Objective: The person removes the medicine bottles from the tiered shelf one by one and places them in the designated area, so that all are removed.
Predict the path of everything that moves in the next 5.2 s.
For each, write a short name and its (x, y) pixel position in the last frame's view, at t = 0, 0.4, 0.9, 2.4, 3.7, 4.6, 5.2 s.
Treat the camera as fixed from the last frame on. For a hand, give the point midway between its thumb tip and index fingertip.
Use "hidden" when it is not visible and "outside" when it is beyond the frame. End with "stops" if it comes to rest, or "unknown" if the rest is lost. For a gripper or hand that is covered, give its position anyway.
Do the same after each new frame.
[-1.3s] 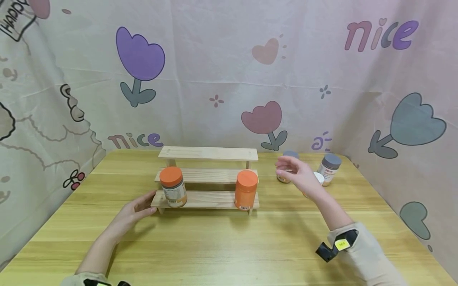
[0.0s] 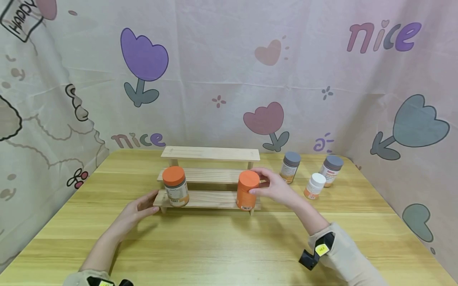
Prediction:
solid orange medicine bottle: (248, 190) (248, 190) (252, 191) (292, 193) (302, 196) stops
right hand: (244, 183) (244, 183) (249, 183) (291, 184) (303, 187) (310, 179) (300, 158)

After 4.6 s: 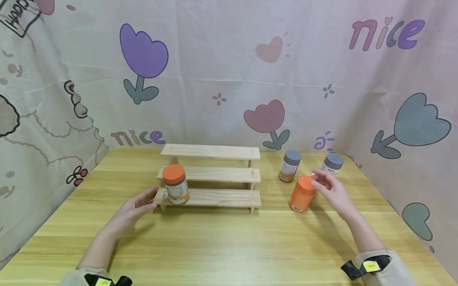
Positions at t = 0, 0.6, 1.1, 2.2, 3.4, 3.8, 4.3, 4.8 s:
white-labeled medicine bottle with orange cap: (176, 185) (176, 185) (176, 185) (176, 185) (175, 185) (179, 187) (202, 187) (221, 189)
right hand: (310, 178) (300, 156) (268, 150) (195, 168) (165, 178) (171, 181) (195, 180) (216, 181)

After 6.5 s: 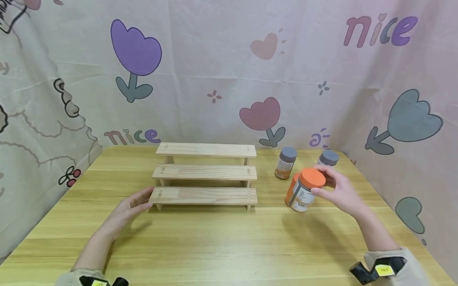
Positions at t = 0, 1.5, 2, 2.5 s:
white-labeled medicine bottle with orange cap: (306, 190) (344, 194) stops
right hand: (308, 180) (351, 186) stops

